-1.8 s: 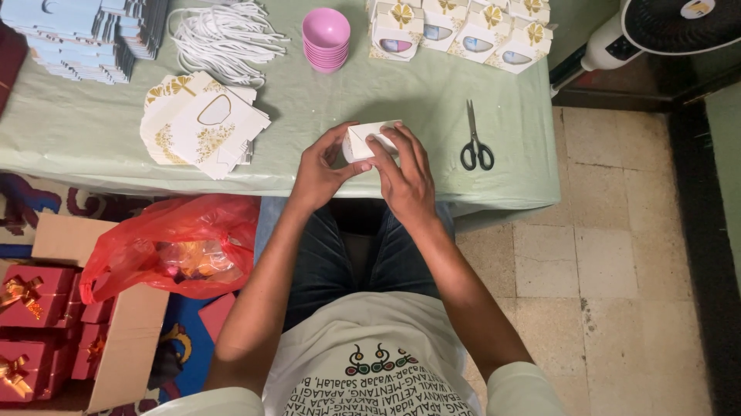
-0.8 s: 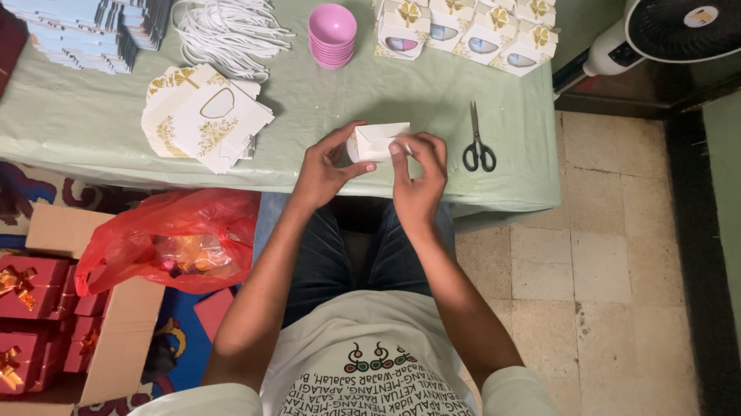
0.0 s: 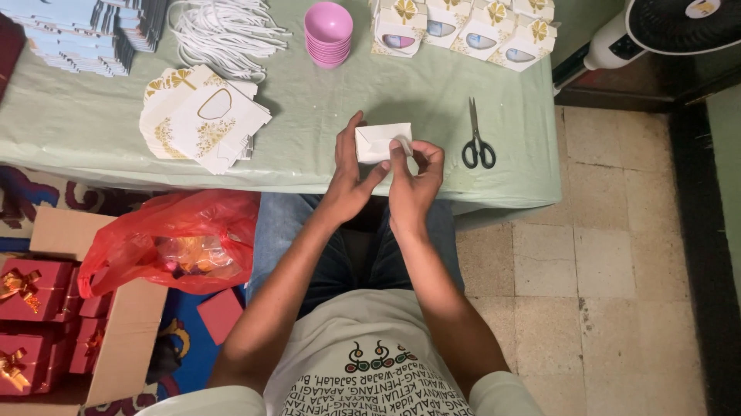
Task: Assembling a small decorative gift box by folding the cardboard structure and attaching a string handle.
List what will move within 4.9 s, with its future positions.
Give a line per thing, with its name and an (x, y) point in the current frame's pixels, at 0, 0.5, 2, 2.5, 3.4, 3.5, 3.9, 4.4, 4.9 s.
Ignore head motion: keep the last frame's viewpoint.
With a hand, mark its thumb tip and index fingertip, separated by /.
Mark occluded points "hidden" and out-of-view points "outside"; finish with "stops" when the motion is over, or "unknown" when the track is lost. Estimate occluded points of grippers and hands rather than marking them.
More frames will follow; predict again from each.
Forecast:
left hand: (386, 163)/(358, 113) (387, 163)/(364, 120) (375, 178)/(372, 132) (378, 173)/(370, 133) (396, 167)/(375, 134) (397, 167)/(376, 135) (394, 164)/(372, 133) stops
right hand: (394, 143)/(410, 148) (406, 144)/(406, 150) (405, 146)/(402, 155) (400, 145)/(398, 156) (396, 146)/(395, 153) (398, 147)/(396, 154) (392, 144)/(397, 153) (388, 157)/(399, 140) (393, 156)/(396, 145)

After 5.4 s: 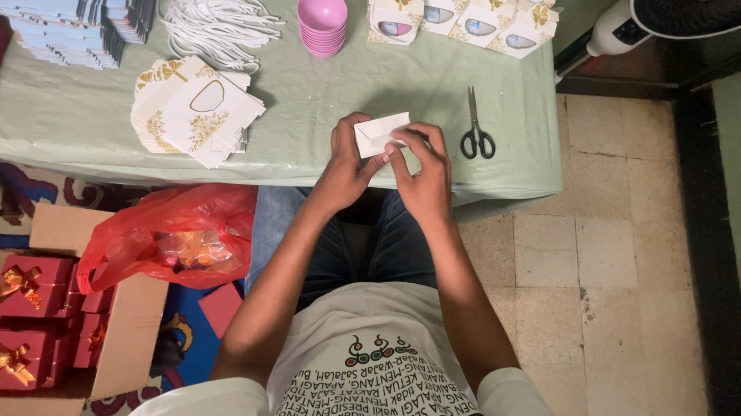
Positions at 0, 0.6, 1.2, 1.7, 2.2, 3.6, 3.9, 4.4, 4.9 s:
white and gold gift box: (381, 134) (384, 135) (384, 133) (380, 131) (380, 131) (378, 139) (378, 138) (377, 137) (375, 160)
left hand: (388, 155)/(368, 121) (392, 157)/(371, 123) (394, 164)/(374, 134) (391, 165)/(380, 129) (390, 166)/(384, 132) (384, 146)/(365, 114) (377, 141)/(366, 113) (383, 140)/(360, 98) (369, 126)/(374, 116)
right hand: (390, 145)/(392, 136) (403, 139)/(405, 135) (401, 146)/(407, 151) (398, 144)/(400, 143) (397, 146)/(399, 144) (398, 141)/(402, 111) (393, 139)/(398, 111) (392, 129)/(394, 112) (392, 134)/(386, 115)

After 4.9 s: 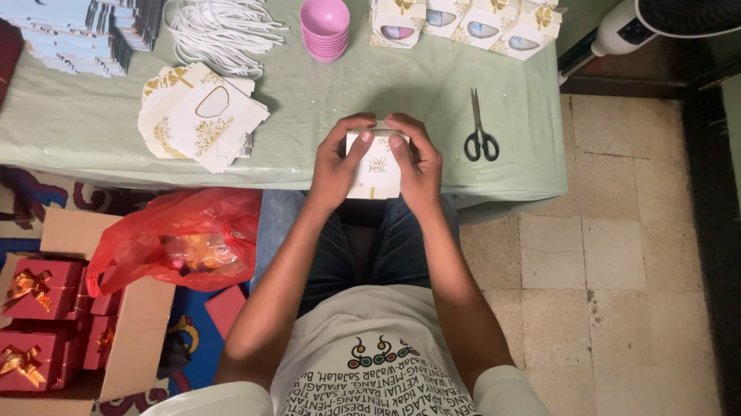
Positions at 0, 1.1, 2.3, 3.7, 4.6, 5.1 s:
white and gold gift box: (376, 164) (379, 134) (388, 106) (399, 97) stops
left hand: (370, 130)/(375, 120) (349, 148)/(360, 110) (349, 97)/(358, 100) outside outside outside
right hand: (394, 138)/(387, 119) (409, 131)/(398, 132) (426, 101)/(423, 103) (273, 41)/(273, 38) (235, 21)/(233, 20) (240, 34)/(236, 31)

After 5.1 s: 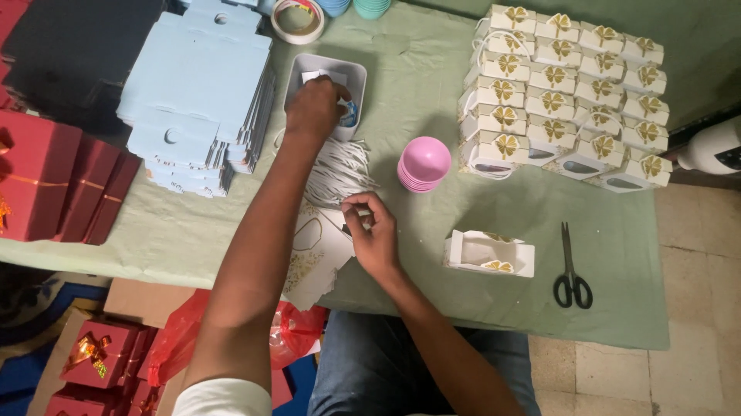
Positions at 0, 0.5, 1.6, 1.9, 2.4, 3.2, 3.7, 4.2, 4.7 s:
small blue and white packet: hidden hidden hidden (335, 98) (343, 84) (418, 154) stops
left hand: (341, 107)/(346, 101) (337, 123)/(341, 99) (335, 102)/(336, 100) (331, 100)/(339, 92) (343, 79)/(336, 80) (414, 151)/(419, 145) (338, 164)/(344, 161) (331, 168)/(338, 157) (330, 168)/(332, 154)
right hand: (348, 207)/(345, 203) (350, 213)/(348, 210) (350, 217)/(348, 214) (351, 219)/(348, 214) (351, 218)/(347, 215) (351, 216)/(351, 210) (356, 180)/(357, 172) (363, 173)/(365, 172) (419, 186)/(414, 178)

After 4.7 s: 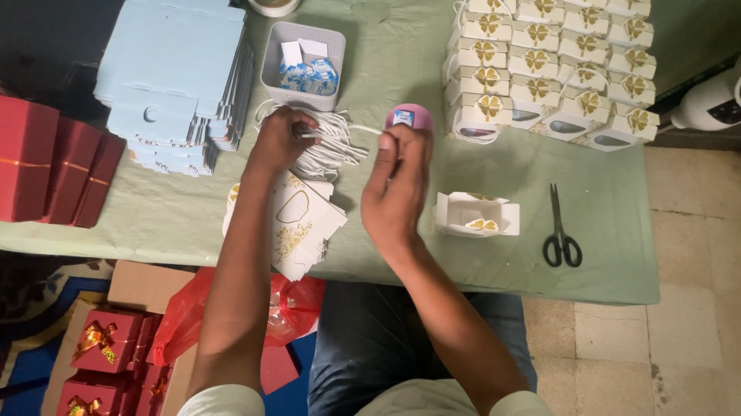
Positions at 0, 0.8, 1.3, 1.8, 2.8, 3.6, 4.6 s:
white and gold gift box: (477, 215) (477, 215) (469, 211) (457, 220) (459, 235) stops
white string handle: (361, 128) (375, 225) (380, 263) (357, 266) (365, 277) hidden (378, 318)
left hand: (316, 141)/(317, 126) (400, 200)/(410, 202) (386, 209)/(397, 213) (454, 238)/(454, 230) (456, 256)/(468, 252) (449, 256)/(451, 252) (455, 255)/(453, 252)
right hand: (394, 140)/(389, 133) (405, 213)/(405, 209) (427, 239)/(467, 224) (467, 242)/(470, 247) (472, 252)/(465, 237) (469, 255)/(466, 247) (475, 240)/(462, 229)

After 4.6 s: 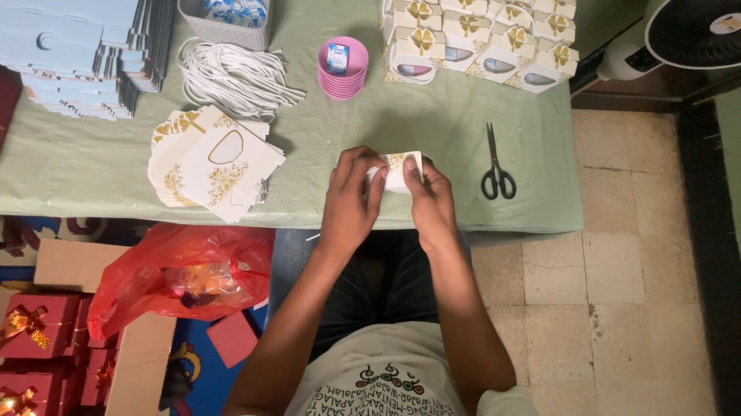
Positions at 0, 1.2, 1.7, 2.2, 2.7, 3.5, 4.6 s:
white and gold gift box: (397, 171) (396, 173) (393, 171) (385, 173) (382, 171) (374, 176) (371, 178)
white string handle: (314, 237) (315, 238) (363, 176) (356, 174) (350, 172) hidden (340, 176)
left hand: (385, 168)/(384, 168) (388, 169)/(388, 166) (384, 173)/(385, 167) (374, 173)/(376, 171) (374, 170)/(367, 165) (358, 176)/(360, 181) (358, 178)/(358, 168)
right hand: (406, 158)/(396, 153) (397, 160)/(389, 158) (412, 152)/(402, 150) (395, 174)/(382, 177) (383, 179)/(374, 180) (373, 185)/(365, 181) (375, 177)/(363, 178)

